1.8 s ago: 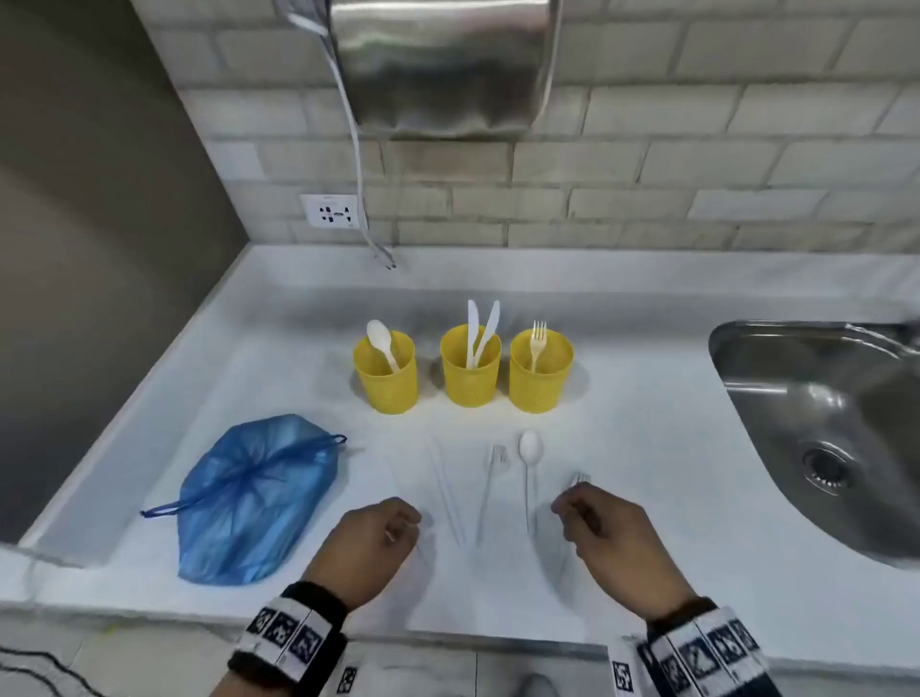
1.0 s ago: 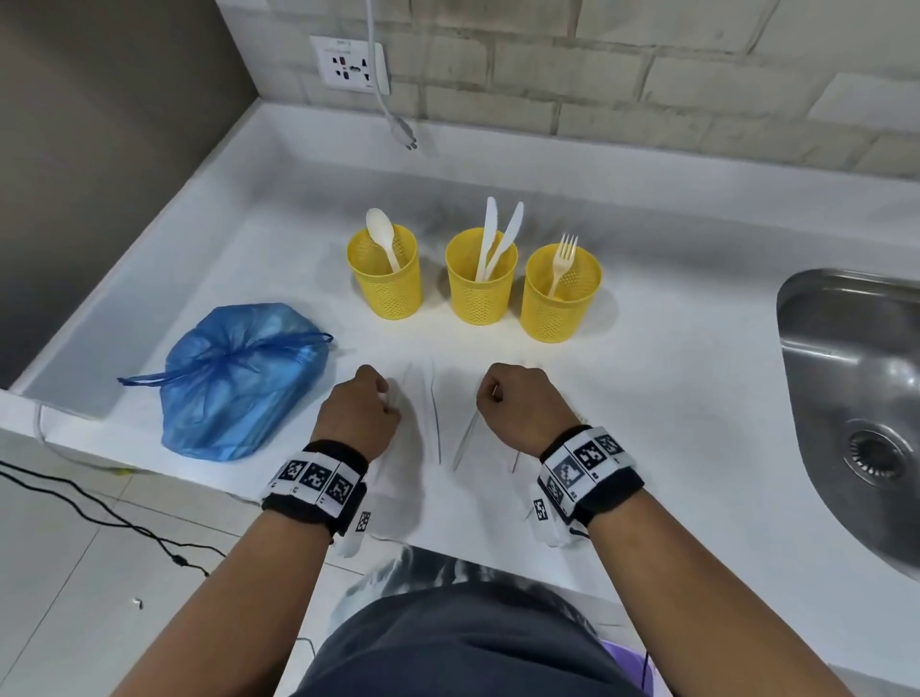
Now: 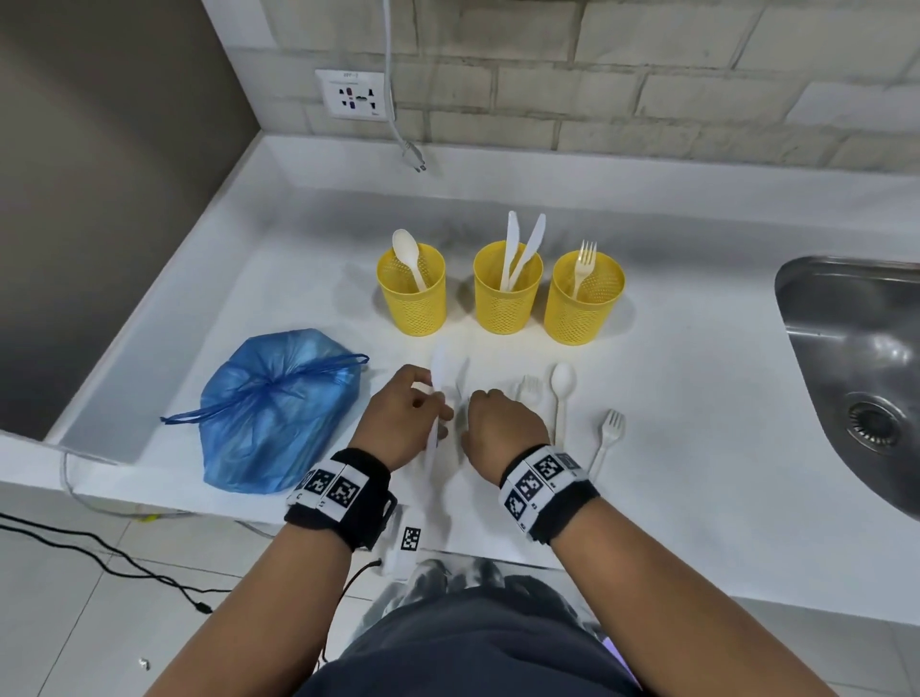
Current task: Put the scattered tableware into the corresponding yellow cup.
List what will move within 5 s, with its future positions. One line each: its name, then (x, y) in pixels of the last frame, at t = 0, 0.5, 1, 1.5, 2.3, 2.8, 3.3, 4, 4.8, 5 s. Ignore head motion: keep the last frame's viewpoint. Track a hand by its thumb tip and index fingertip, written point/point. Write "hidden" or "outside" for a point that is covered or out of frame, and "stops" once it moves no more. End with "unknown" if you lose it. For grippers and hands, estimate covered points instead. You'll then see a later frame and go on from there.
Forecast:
white plastic knife: (434, 410) (429, 408) (450, 382) (473, 392) (498, 383) (490, 377) (500, 379) (487, 384) (415, 372) (391, 369)
white plastic knife: (463, 402) (463, 398) (462, 386) (481, 393) (501, 384) (494, 375) (504, 377) (491, 382) (421, 367) (397, 364)
white plastic fork: (523, 402) (523, 402) (523, 402) (523, 402) (532, 402) (548, 392) (557, 401) (547, 397) (461, 377) (432, 374)
white plastic fork: (602, 450) (602, 450) (602, 450) (605, 451) (608, 454) (606, 421) (552, 403) (539, 399) (462, 380) (439, 378)
white plastic spoon: (561, 404) (561, 404) (561, 404) (561, 404) (561, 404) (561, 404) hidden hidden (539, 392) (506, 373)
left hand: (439, 395)/(437, 385) (435, 388)/(429, 386) (460, 383)/(467, 393) (497, 407)/(477, 408) (508, 409)/(495, 406) (533, 403)/(493, 388) (548, 404)/(505, 387) (540, 402)/(490, 389) (464, 388)/(417, 382) (439, 384)/(391, 380)
right hand: (471, 421)/(477, 413) (459, 411)/(472, 410) (456, 421)/(464, 418) (593, 421)/(601, 435) (600, 451)/(618, 470) (605, 433)/(615, 443) (560, 415)/(562, 409) (545, 414)/(547, 401) (545, 406)/(549, 387) (512, 387)/(519, 387)

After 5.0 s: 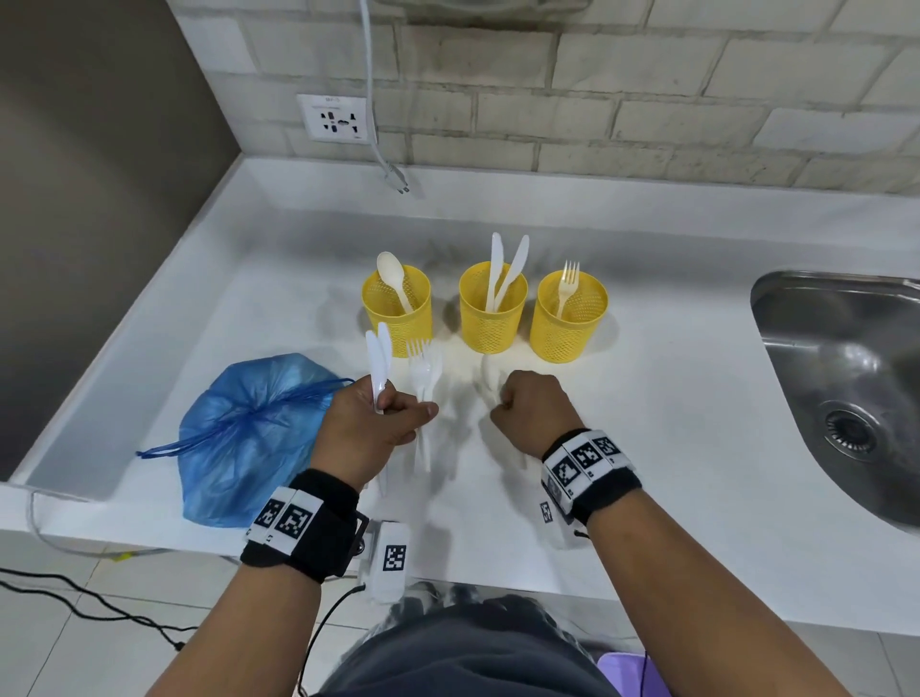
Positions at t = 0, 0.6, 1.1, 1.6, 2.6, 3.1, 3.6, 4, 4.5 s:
white plastic knife: (378, 395) (318, 382) (307, 376) (356, 358) (496, 350) (517, 323) (555, 321) (518, 250) (506, 257)
white plastic knife: (384, 389) (327, 376) (314, 369) (367, 353) (504, 343) (521, 320) (557, 319) (517, 257) (510, 260)
white plastic fork: (421, 402) (365, 382) (345, 377) (387, 379) (525, 356) (623, 317) (588, 292) (618, 301) (651, 236)
white plastic fork: (427, 402) (370, 382) (352, 377) (393, 379) (531, 356) (629, 317) (594, 292) (623, 301) (657, 236)
white plastic spoon: (494, 394) (407, 245) (389, 283) stops
left hand: (428, 409)/(378, 406) (374, 392)/(320, 394) (357, 381)/(305, 391) (392, 376)/(381, 378) (548, 366)/(506, 372) (557, 316)/(517, 350) (562, 320)/(556, 329) (531, 253)/(523, 256) (517, 240)/(512, 241)
right hand: (501, 408)/(508, 408) (408, 254)/(410, 259) (402, 270)/(406, 274) (355, 331)/(367, 318) (521, 322)/(513, 324) (626, 280)/(616, 291) (562, 279)/(573, 294) (626, 276)/(598, 281) (669, 206)/(648, 195)

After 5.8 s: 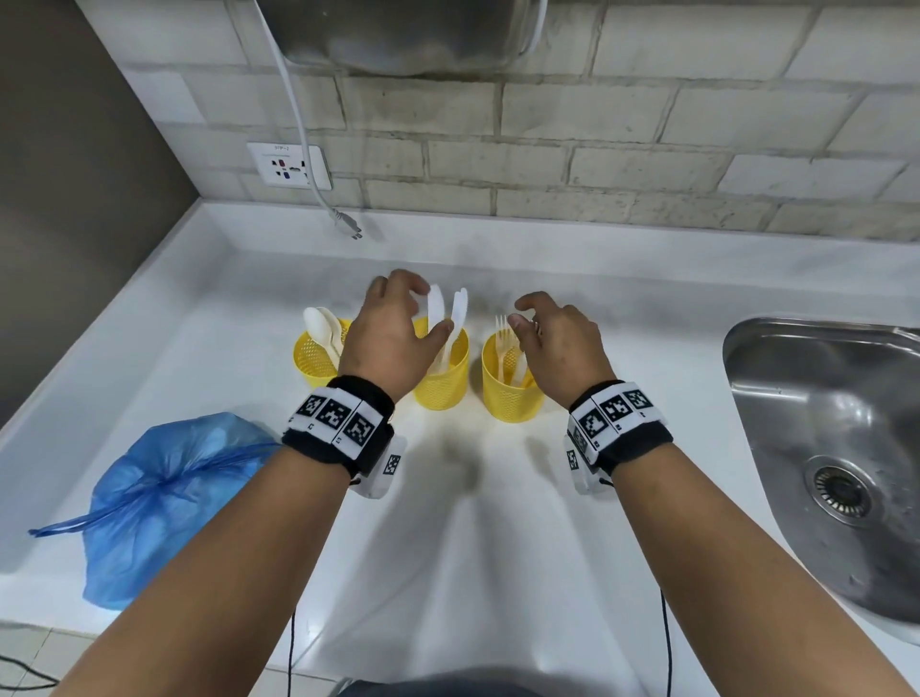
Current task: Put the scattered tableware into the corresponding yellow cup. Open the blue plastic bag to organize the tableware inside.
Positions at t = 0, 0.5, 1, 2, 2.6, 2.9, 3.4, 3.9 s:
blue plastic bag of tableware: (168, 499) (168, 499) (168, 499) (168, 499) (154, 519) (150, 518) (180, 522) (291, 537)
left hand: (446, 322)/(425, 290) (445, 369)/(448, 365) (440, 370)/(447, 369) (408, 487)/(412, 478) (150, 615)/(124, 586) (104, 539)/(79, 523) (159, 518)/(158, 508) (265, 533)/(269, 529)
right hand: (514, 315)/(518, 306) (510, 390)/(511, 372) (508, 387)/(500, 378) (495, 447)/(480, 437) (303, 555)/(294, 550) (203, 530)/(216, 480) (220, 530)/(239, 499) (338, 544)/(348, 514)

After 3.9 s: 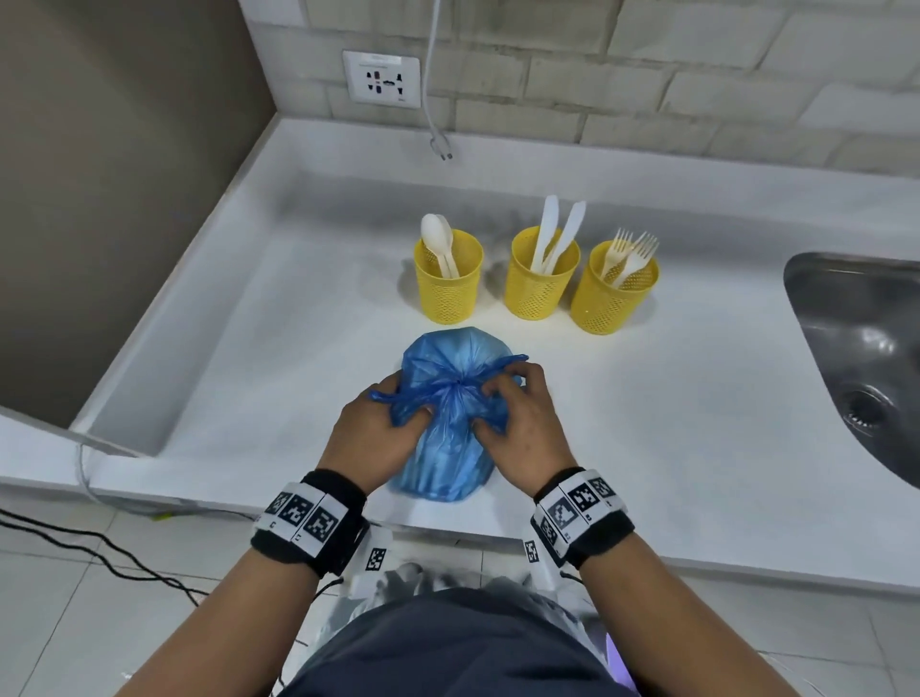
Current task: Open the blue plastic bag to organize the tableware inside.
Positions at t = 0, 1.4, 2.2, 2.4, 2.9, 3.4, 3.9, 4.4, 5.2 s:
blue plastic bag of tableware: (451, 411) (568, 415) (559, 413) (561, 414) (573, 399) (573, 360) (552, 372) (547, 394) (550, 365)
left hand: (426, 408)/(433, 402) (551, 381)/(551, 371) (562, 376)/(556, 334) (551, 349)/(549, 335) (542, 274)/(539, 290) (479, 241)/(495, 251) (495, 247)/(478, 252) (501, 354)/(466, 372) (447, 283)/(464, 294)
right hand: (476, 427)/(484, 401) (572, 404)/(571, 390) (571, 402)/(580, 374) (584, 398)/(583, 386) (628, 392)/(639, 413) (711, 284)/(701, 306) (664, 296)/(670, 306) (602, 408)/(630, 401) (682, 341)/(687, 339)

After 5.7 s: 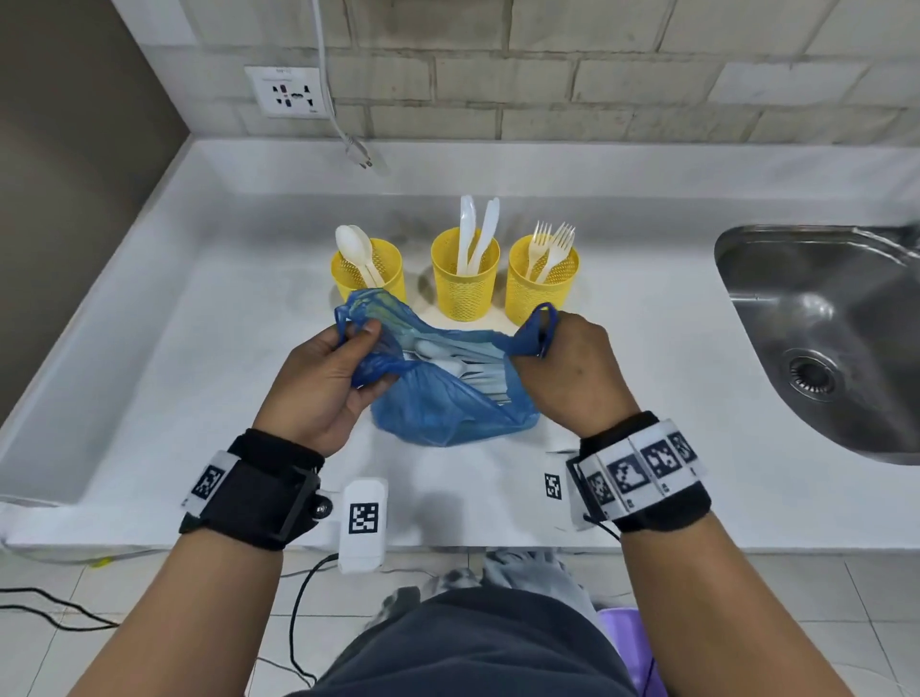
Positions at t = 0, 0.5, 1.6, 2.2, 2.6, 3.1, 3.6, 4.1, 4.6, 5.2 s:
blue plastic bag of tableware: (448, 377) (456, 385) (456, 383) (457, 389) (451, 386) (456, 390) (451, 386) (455, 398) (447, 402) (454, 382)
left hand: (374, 323)/(387, 319) (349, 349)/(351, 344) (358, 329)/(368, 331) (390, 348)/(379, 358) (357, 300)/(367, 336) (392, 395)/(353, 412) (358, 400)/(366, 392) (373, 409)/(397, 394) (377, 362)/(366, 347) (365, 314)/(381, 339)
right hand: (522, 344)/(533, 361) (572, 341)/(582, 342) (539, 356)/(547, 385) (543, 334)/(532, 356) (536, 318)/(528, 333) (521, 362)/(553, 390) (537, 399)/(541, 385) (552, 385)/(534, 381) (506, 372)/(528, 365) (525, 322)/(534, 347)

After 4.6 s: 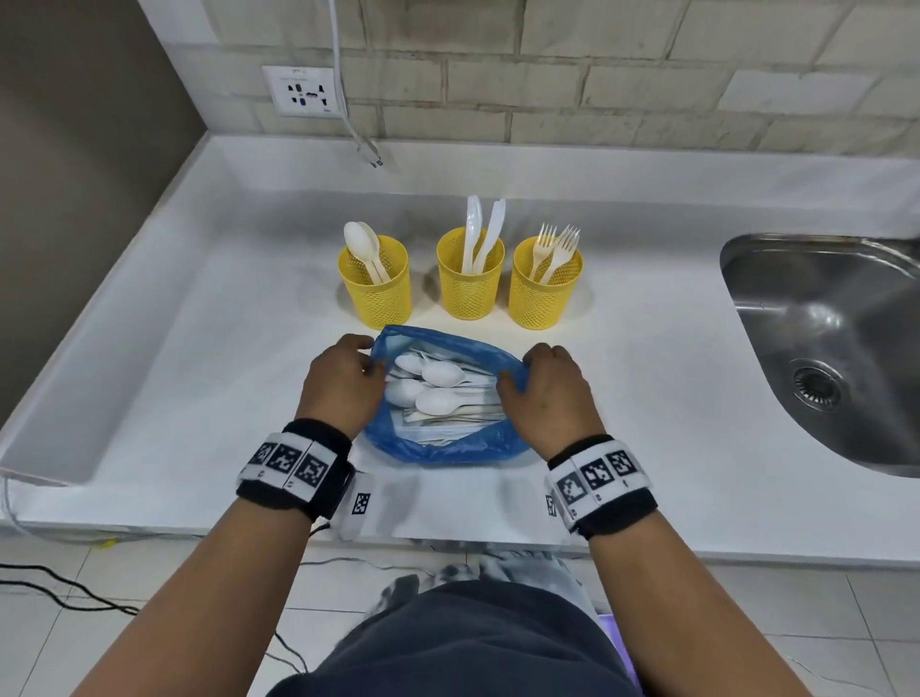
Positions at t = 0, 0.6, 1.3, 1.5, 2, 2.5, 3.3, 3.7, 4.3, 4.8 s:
blue plastic bag of tableware: (447, 398) (455, 377) (459, 392) (460, 393) (449, 386) (451, 401) (448, 391) (454, 386) (456, 383) (461, 382)
left hand: (379, 356)/(369, 341) (369, 309)/(385, 333) (404, 374)/(367, 361) (403, 404)/(373, 394) (357, 402)/(360, 389) (356, 379)/(365, 388) (366, 326)/(374, 334) (390, 328)/(391, 340) (390, 325)/(398, 344) (419, 423)/(383, 419)
right hand: (506, 370)/(528, 364) (527, 321)/(534, 345) (537, 344)/(559, 359) (515, 391)/(536, 403) (530, 418)/(540, 399) (541, 397)/(534, 397) (526, 339)/(514, 353) (542, 338)/(529, 346) (532, 332)/(524, 345) (499, 380)/(540, 428)

